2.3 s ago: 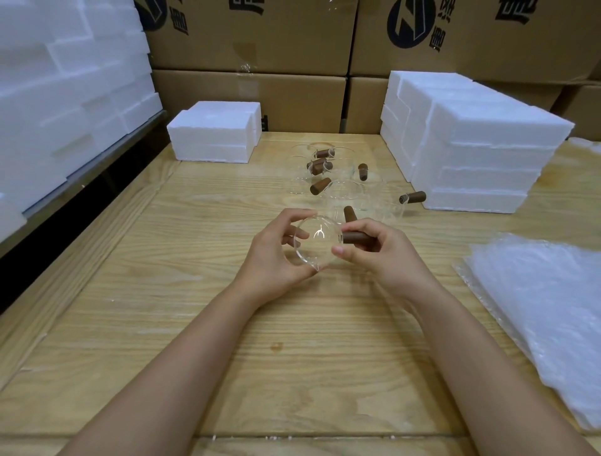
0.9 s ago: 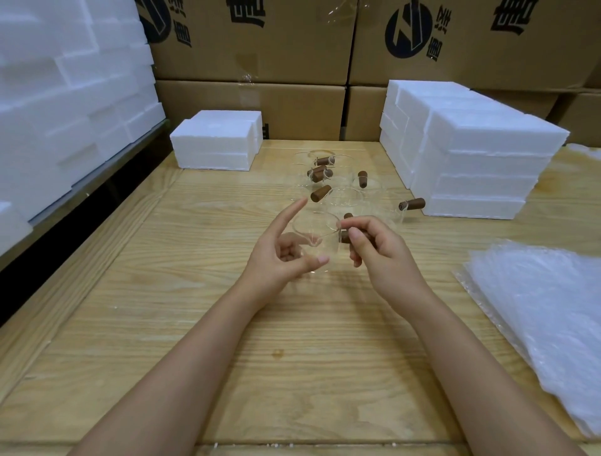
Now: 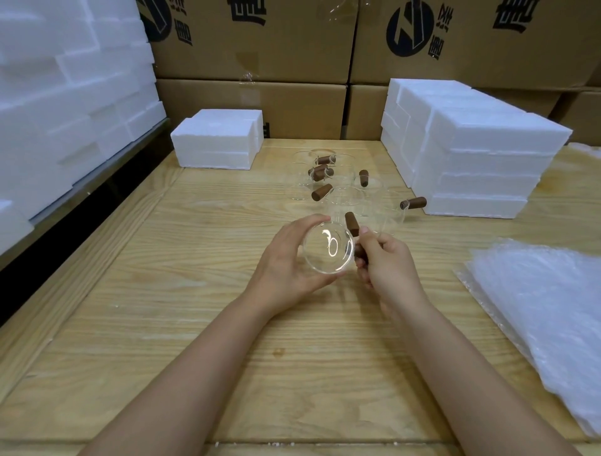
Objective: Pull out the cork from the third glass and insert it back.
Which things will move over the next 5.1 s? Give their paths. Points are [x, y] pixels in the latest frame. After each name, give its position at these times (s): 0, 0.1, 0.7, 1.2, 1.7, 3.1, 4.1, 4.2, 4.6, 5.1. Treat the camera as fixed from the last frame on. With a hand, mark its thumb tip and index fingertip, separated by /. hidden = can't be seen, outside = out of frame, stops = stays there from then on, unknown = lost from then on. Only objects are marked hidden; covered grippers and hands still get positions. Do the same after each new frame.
glass cup with brown wooden handle: [328, 246] [329, 247] [329, 255] [316, 240] [324, 245] [317, 240] [323, 220] [323, 220] [326, 208] [329, 210]
left hand: [344, 271]/[330, 215] [345, 269]/[330, 216] [337, 269]/[334, 225] [337, 262]/[324, 214] [341, 271]/[328, 218] [342, 259]/[306, 190] [302, 221]/[316, 210] [309, 222]/[315, 210] [303, 213]/[309, 195] [318, 224]/[302, 192]
right hand: [360, 222]/[349, 243] [358, 216]/[347, 237] [306, 246]/[343, 235] [315, 253]/[330, 227] [335, 222]/[338, 235] [360, 222]/[352, 231] [319, 236]/[355, 223] [310, 243]/[342, 228] [335, 235]/[343, 223] [340, 227]/[354, 211]

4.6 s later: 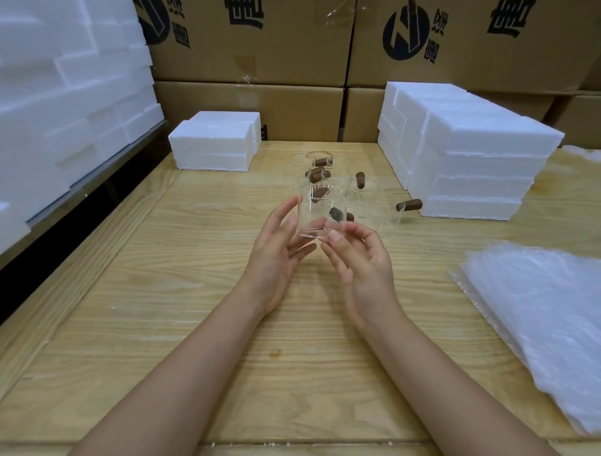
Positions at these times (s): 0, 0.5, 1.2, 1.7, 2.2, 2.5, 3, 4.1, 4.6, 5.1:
glass cup with brown wooden handle: [322, 211] [325, 212] [330, 209] [331, 212] [335, 214] [335, 216] [331, 218] [314, 233] [331, 243] [315, 231]
left hand: [299, 215]/[306, 198] [314, 226]/[299, 195] [315, 229]/[334, 226] [321, 230]/[321, 218] [315, 224]/[315, 215] [322, 236]/[325, 221] [328, 236]/[312, 211] [333, 244]/[322, 229] [350, 268]/[335, 224] [332, 268]/[312, 212]
right hand: [331, 237]/[339, 225] [335, 229]/[350, 213] [349, 219]/[333, 211] [332, 220]/[353, 206] [351, 220]/[342, 208] [354, 218]/[334, 211] [323, 230]/[341, 202] [346, 228]/[341, 226] [375, 215]/[373, 253] [373, 207]/[348, 228]

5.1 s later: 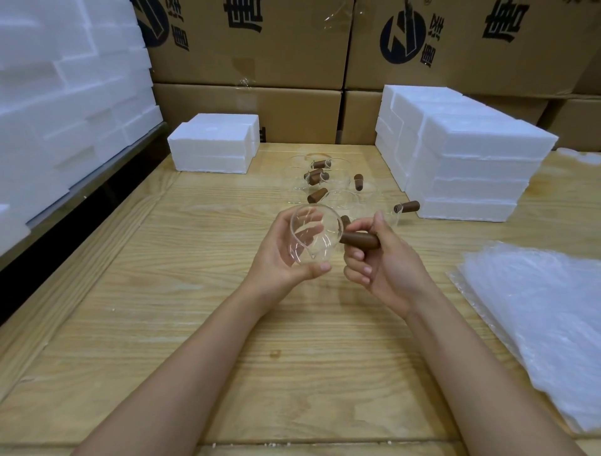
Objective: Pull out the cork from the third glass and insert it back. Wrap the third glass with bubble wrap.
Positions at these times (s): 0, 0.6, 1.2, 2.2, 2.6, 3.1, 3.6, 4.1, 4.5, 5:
glass cup with brown wooden handle: [315, 232] [310, 233] [321, 243] [322, 248] [321, 254] [317, 253] stops
clear bubble wrap bag: [539, 315] [539, 315] [539, 315] [539, 315] [539, 315] [539, 315] [538, 318] [460, 231] [351, 252] [338, 259]
left hand: [331, 269]/[311, 214] [330, 270]/[308, 214] [340, 267]/[322, 225] [337, 275]/[320, 220] [343, 279]/[319, 243] [331, 271]/[303, 225] [330, 270]/[291, 210] [306, 230]/[277, 198] [299, 228]/[288, 197] [302, 232]/[293, 202]
right hand: [371, 209]/[347, 229] [355, 227]/[337, 231] [367, 216]/[357, 235] [364, 227]/[354, 249] [356, 232]/[354, 243] [391, 226]/[396, 228] [513, 277]/[526, 265] [451, 200]/[446, 194] [353, 234]/[350, 229] [358, 261]/[361, 262]

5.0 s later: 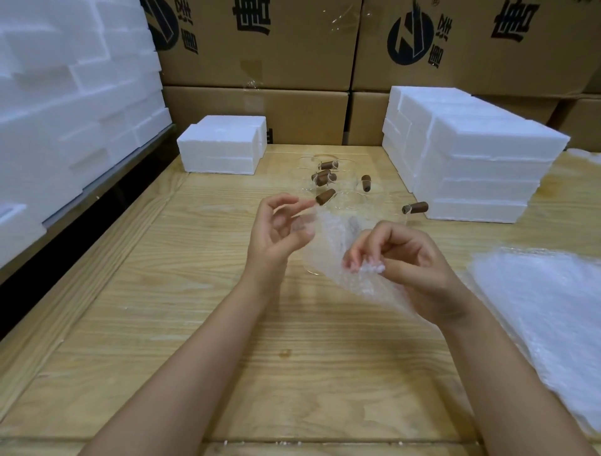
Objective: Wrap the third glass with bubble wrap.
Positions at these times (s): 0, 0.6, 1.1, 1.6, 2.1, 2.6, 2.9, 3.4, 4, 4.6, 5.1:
glass cup with brown wooden handle: [324, 252] hidden hidden hidden [328, 251] [365, 204] [342, 225] [338, 233] [330, 238] [328, 242] [334, 249]
clear bubble wrap bag: [350, 259] [332, 250] [288, 247] [295, 265] [296, 263] [302, 265] [306, 268] [308, 269] [316, 280] [343, 261] [346, 262]
left hand: [312, 232]/[303, 202] [304, 216]/[307, 203] [266, 180]/[267, 159] [267, 219]/[271, 205] [262, 207]/[247, 206] [278, 198]/[277, 205] [290, 200]/[292, 202] [296, 206]/[294, 213] [317, 222]/[318, 215] [346, 240]/[329, 177] [334, 267]/[322, 258]
right hand: [369, 261]/[372, 262] [338, 236]/[351, 222] [311, 274]/[300, 245] [330, 238]/[328, 235] [358, 252]/[360, 233] [393, 217]/[400, 201] [372, 235]/[374, 217] [359, 239]/[360, 225] [354, 240]/[357, 228] [356, 237]/[350, 224] [370, 239]/[372, 232]

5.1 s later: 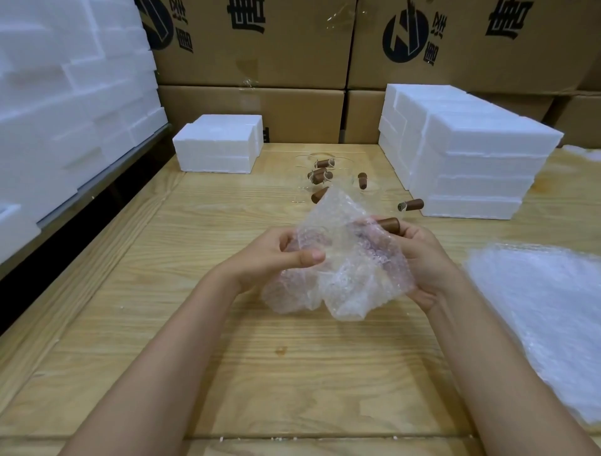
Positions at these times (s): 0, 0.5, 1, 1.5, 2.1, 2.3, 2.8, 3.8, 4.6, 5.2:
glass cup with brown wooden handle: [329, 246] [307, 247] [310, 258] [328, 222] [314, 227] [310, 232] [308, 231] [317, 251] [320, 260] [327, 262]
clear bubble wrap bag: [340, 259] [337, 253] [328, 259] [349, 225] [330, 235] [331, 236] [344, 225] [347, 223] [332, 239] [336, 258]
left hand: [328, 263]/[318, 256] [323, 249]/[323, 230] [329, 253]/[326, 229] [297, 225]/[316, 221] [344, 236]/[338, 218] [325, 227]/[337, 212] [318, 227]/[322, 210] [313, 227]/[316, 221] [307, 231]/[318, 226] [331, 231]/[330, 212]
right hand: [364, 236]/[365, 229] [367, 267]/[354, 215] [344, 256]/[340, 252] [365, 223]/[360, 219] [328, 250]/[325, 245] [329, 250]/[327, 246] [398, 202]/[388, 197] [379, 209]/[374, 215] [337, 246]/[332, 232] [331, 243]/[332, 257]

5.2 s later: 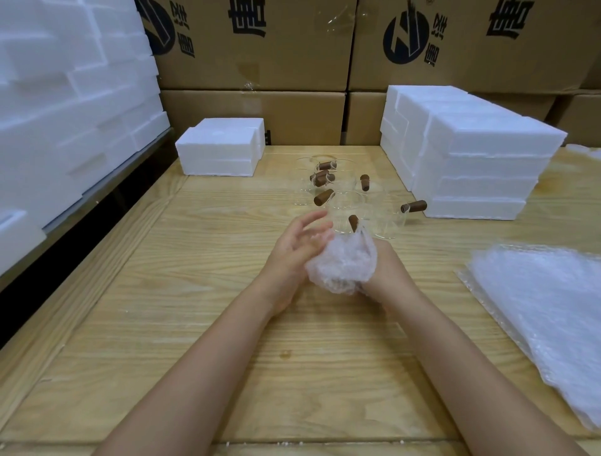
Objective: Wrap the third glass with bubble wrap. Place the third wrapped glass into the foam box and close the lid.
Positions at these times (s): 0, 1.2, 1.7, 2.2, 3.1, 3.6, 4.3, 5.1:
glass cup with brown wooden handle: [331, 265] [319, 261] [329, 269] [342, 268] [340, 273] stops
clear bubble wrap bag: [340, 261] [321, 259] [330, 267] [346, 269] [351, 272] stops
white foam box with lid: [490, 151] [490, 151] [490, 151] [490, 151] [490, 151] [490, 151] [483, 116] [240, 207]
left hand: [334, 234]/[333, 215] [306, 256]/[320, 224] [323, 261]/[333, 226] [360, 295]/[352, 243] [331, 166]/[342, 177] [448, 136]/[437, 137] [397, 108]/[407, 104] [173, 206]/[194, 202]
right hand: [335, 246]/[336, 260] [312, 273]/[321, 228] [328, 265]/[321, 231] [344, 252]/[348, 254] [540, 165]/[540, 159] [589, 131]/[592, 141] [575, 111]/[550, 121] [284, 198]/[294, 218]

